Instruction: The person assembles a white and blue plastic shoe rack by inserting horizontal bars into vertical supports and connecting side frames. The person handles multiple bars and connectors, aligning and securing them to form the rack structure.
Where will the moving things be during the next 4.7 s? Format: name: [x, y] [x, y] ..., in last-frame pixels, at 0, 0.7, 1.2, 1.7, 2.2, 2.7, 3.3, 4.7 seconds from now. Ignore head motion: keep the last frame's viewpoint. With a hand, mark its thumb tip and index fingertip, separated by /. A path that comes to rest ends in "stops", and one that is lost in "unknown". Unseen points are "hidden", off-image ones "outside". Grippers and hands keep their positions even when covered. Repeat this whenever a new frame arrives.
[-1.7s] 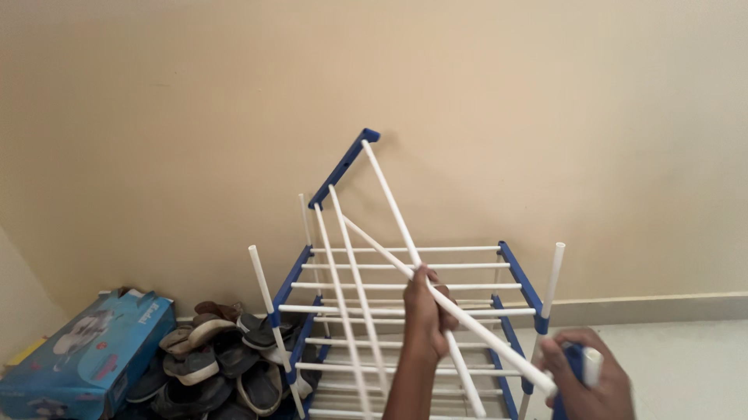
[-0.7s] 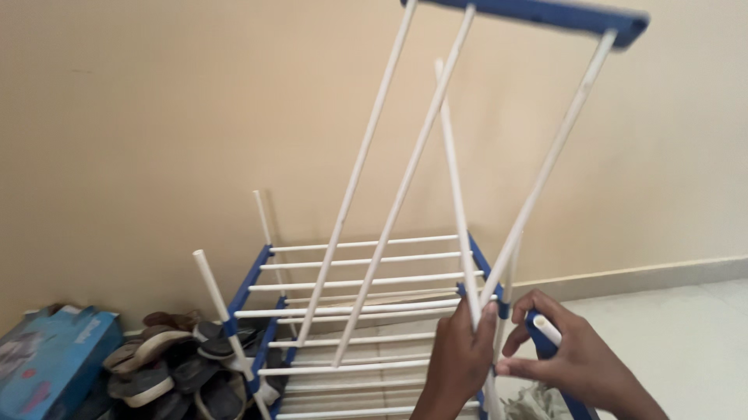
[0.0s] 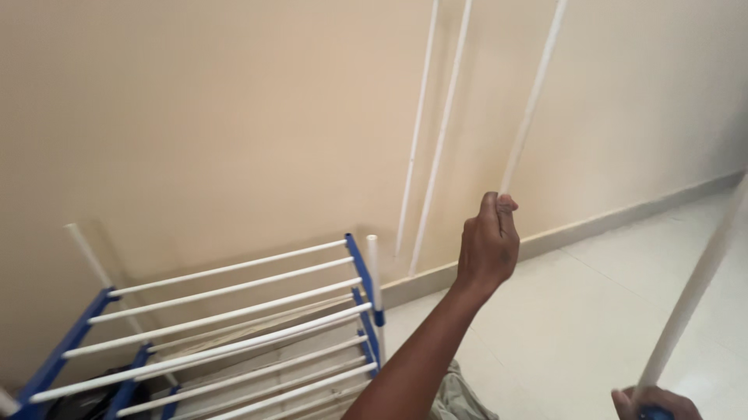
blue plastic side bracket: [498, 95] [571, 146] [540, 225] [514, 244] [513, 236] [504, 240] [507, 238] [462, 287]
blue plastic side bracket: [654, 413] [612, 419] outside [592, 411] [551, 375] hidden hidden [559, 330]
long white rod: [695, 292] [569, 322] [555, 334] [541, 336] [532, 323] [518, 301] stops
long white rod: [528, 111] [581, 214] [551, 273] [528, 287] [526, 275] [525, 286] [520, 310] [543, 315]
long white rod: [442, 134] [499, 235] [483, 288] [465, 309] [467, 302] [465, 314] [482, 303] [522, 365]
long white rod: [416, 128] [479, 228] [466, 280] [451, 297] [451, 295] [449, 304] [467, 300] [493, 369]
short white tube: [533, 354] [573, 374] [557, 364] [586, 356] [579, 398] [555, 359] [531, 304] [593, 356]
left hand: [507, 198]/[511, 208] [547, 280]/[539, 288] [525, 322]/[517, 331] [512, 333]/[505, 341] [511, 322]/[504, 331] [520, 333]/[515, 341] [484, 322]/[472, 317] [487, 297]/[465, 295]
right hand: [617, 360]/[637, 355] [570, 380]/[568, 365] [550, 369]/[554, 358] [568, 351]/[590, 343] [539, 378]/[543, 365] [545, 359]/[554, 347] [522, 290]/[513, 291] [552, 328]/[553, 344]

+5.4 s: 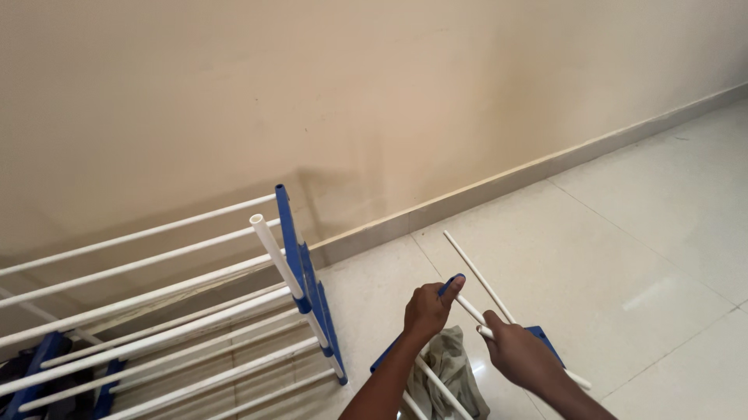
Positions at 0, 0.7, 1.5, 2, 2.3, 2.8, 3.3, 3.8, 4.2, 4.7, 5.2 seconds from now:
blue plastic side bracket: [416, 323] [416, 327] [423, 297] [420, 285] [426, 278] [441, 272] [437, 280] [434, 277] [457, 270] [410, 248] [422, 274]
long white rod: [520, 345] [471, 327] [517, 335] [470, 331] stops
long white rod: [446, 392] [429, 392] [416, 380] [438, 366] [446, 364] [462, 348] [463, 351] [522, 335] [499, 338] stops
long white rod: [415, 407] [407, 403] [404, 385] [402, 375] [409, 375] [426, 368] [431, 375] [436, 370] [457, 368] [484, 370] [497, 324]
short white tube: [489, 334] [502, 346] [513, 304] [495, 314] [504, 343] [514, 333] stops
left hand: [463, 279]/[448, 311] [462, 291]/[445, 319] [440, 296]/[424, 303] [424, 293]/[426, 267] [426, 296]/[431, 260] [444, 282]/[428, 286] [439, 284]/[422, 301] [440, 283]/[425, 300] [460, 280]/[442, 290] [413, 256]/[402, 265] [422, 275]/[425, 288]
right hand: [485, 335]/[488, 327] [481, 337]/[481, 353] [504, 317]/[505, 314] [472, 294]/[484, 282] [475, 292]/[495, 271] [452, 320]/[437, 335] [446, 339]/[447, 336] [508, 315]/[501, 289] [468, 332]/[454, 342] [489, 376]/[491, 360] [495, 312]/[492, 287]

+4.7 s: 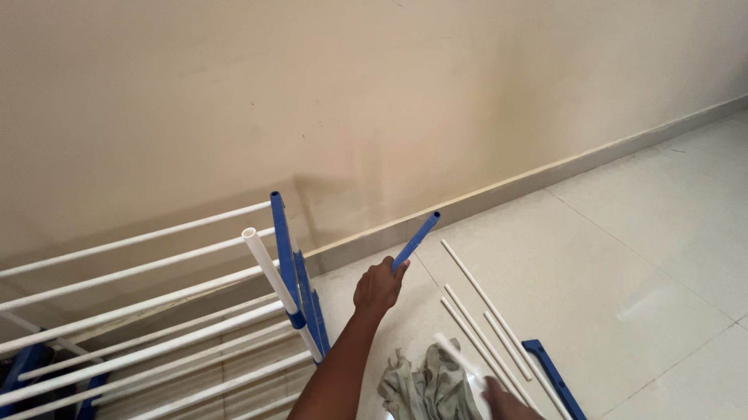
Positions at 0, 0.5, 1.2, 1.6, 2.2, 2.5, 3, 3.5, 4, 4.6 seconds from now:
blue plastic side bracket: [406, 253] [417, 279] [458, 299] [519, 292] [503, 283] [495, 271] stops
blue plastic side bracket: [555, 379] [555, 379] [555, 379] [555, 379] [555, 379] [555, 379] [555, 379] [555, 379] [564, 373] [571, 376]
long white rod: [479, 376] [492, 329] [500, 331] stops
crumpled grey cloth: [427, 385] [427, 385] [414, 369] [379, 381] [375, 380] [376, 382] [381, 382] [389, 390] [393, 403] [383, 379]
left hand: [410, 262]/[398, 270] [417, 280]/[421, 294] [464, 321]/[459, 314] [393, 399]/[399, 375] [389, 399]/[391, 382] [393, 399]/[393, 377] [403, 395]/[402, 377] [375, 411]/[376, 386] outside/[385, 410] [436, 417]/[430, 379]
right hand: [485, 382]/[486, 366] [489, 317]/[486, 292] [468, 338]/[468, 335] [525, 337]/[537, 322] [518, 305]/[518, 285] [514, 296]/[519, 274] [458, 338]/[469, 321] [388, 403]/[397, 371] [557, 380]/[577, 380] [606, 379]/[615, 373]

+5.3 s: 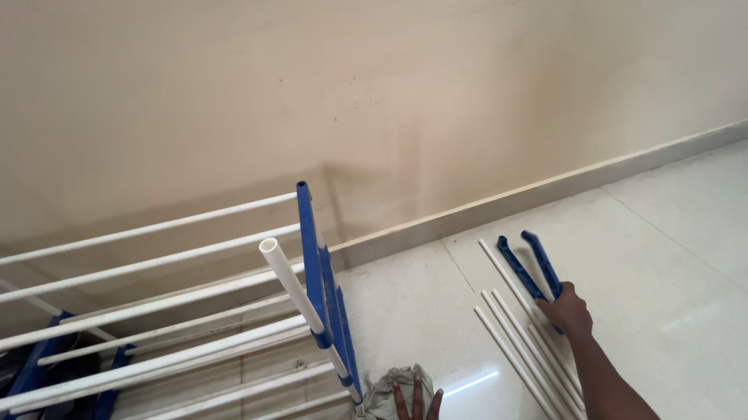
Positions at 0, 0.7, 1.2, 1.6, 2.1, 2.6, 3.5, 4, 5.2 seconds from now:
blue plastic side bracket: [525, 276] [413, 305] [409, 301] [409, 301] [409, 301] [402, 300] stops
blue plastic side bracket: [547, 271] [424, 293] [429, 283] [466, 272] stops
long white rod: [518, 366] [518, 366] [518, 366] [518, 366] [518, 366] [518, 366] [533, 354] [537, 354] [428, 329]
long white rod: [527, 356] [527, 356] [527, 356] [527, 356] [527, 356] [527, 356] [537, 347] [542, 347] [450, 302]
long white rod: [538, 355] [538, 355] [538, 355] [538, 355] [538, 355] [538, 355] [544, 346] [549, 346] [454, 296]
left hand: [450, 406]/[442, 381] [440, 400]/[444, 375] [446, 414]/[446, 384] [450, 407]/[444, 374] [451, 416]/[443, 386] [444, 417]/[443, 375] [440, 412]/[447, 378] outside/[448, 386] [447, 406]/[445, 380]
right hand: [536, 302]/[558, 290] [431, 321]/[437, 305] [430, 308]/[447, 301] [476, 294]/[478, 278] [428, 306]/[435, 292] [410, 340]/[411, 316] [546, 378]/[558, 359] [543, 385]/[560, 370] [452, 310]/[456, 287]

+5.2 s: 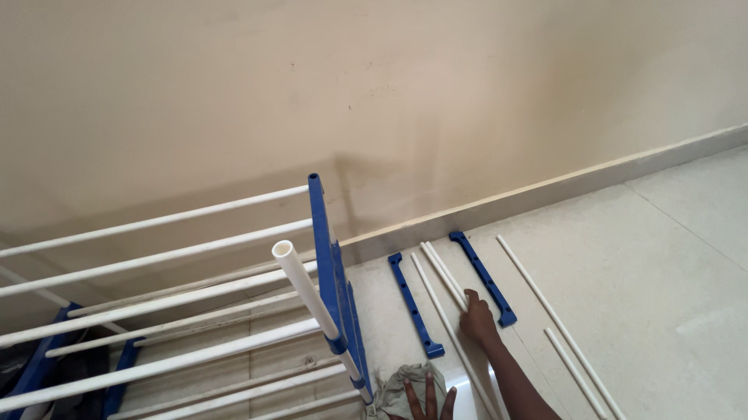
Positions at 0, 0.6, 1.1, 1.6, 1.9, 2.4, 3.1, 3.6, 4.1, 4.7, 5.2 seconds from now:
long white rod: [559, 324] [559, 324] [566, 322] [492, 333] [463, 325] stops
long white rod: [453, 336] [453, 336] [453, 336] [453, 336] [453, 336] [453, 336] [453, 336] [453, 336] [453, 336] [453, 336] [415, 307]
long white rod: [460, 303] [443, 336] [443, 336] [443, 336] [443, 336] [443, 336] [443, 336] [443, 336] [443, 336] [443, 336] [425, 305]
long white rod: [465, 297] [465, 333] stops
short white tube: [575, 373] [575, 373] [575, 373] [575, 373] [575, 373] [494, 289] [478, 267] [460, 264] stops
left hand: [456, 413]/[454, 385] [442, 411]/[454, 379] [436, 409]/[454, 377] [448, 413]/[453, 382] [449, 414]/[455, 383] [459, 408]/[456, 381] [472, 406]/[459, 379] [470, 404]/[459, 382] [472, 408]/[459, 382] [471, 403]/[461, 382] [466, 398]/[458, 377]
right hand: [462, 312]/[468, 288] [568, 338]/[584, 326] [576, 342]/[579, 334] [499, 336]/[510, 329] [564, 369]/[579, 358] [497, 298]/[494, 289] [482, 287]/[477, 272] [469, 277]/[463, 262] [475, 284]/[481, 263] [409, 360]/[406, 331] [419, 333]/[421, 312]

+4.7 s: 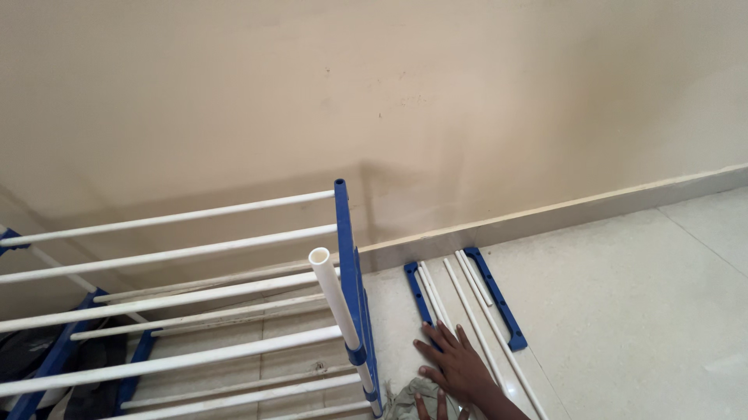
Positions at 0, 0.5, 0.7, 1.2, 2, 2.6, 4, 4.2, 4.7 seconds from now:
long white rod: [499, 336] [499, 336] [499, 336] [499, 336] [499, 336] [476, 297] hidden outside hidden
long white rod: [441, 317] [435, 314] [435, 318] [447, 319] [458, 317] [470, 352] outside hidden hidden
long white rod: [448, 317] [443, 314] [441, 317] [452, 316] [464, 313] [478, 352] outside hidden hidden
long white rod: [480, 337] [480, 337] [480, 337] [463, 312] [470, 310] [487, 356] outside hidden hidden
left hand: [481, 419]/[471, 396] [476, 413]/[469, 391] [476, 411]/[469, 389] [472, 409]/[467, 385] [467, 404]/[464, 380] [463, 412]/[459, 388] [167, 381]/[128, 282] outside/[321, 287] [392, 416]/[394, 317]
right hand: [420, 370]/[418, 340] [431, 343]/[434, 323] [446, 337]/[442, 329] [449, 328]/[456, 330] [461, 331]/[464, 318] [456, 305]/[482, 281] [436, 218]/[439, 208] [392, 270]/[398, 284] [386, 259]/[402, 323]

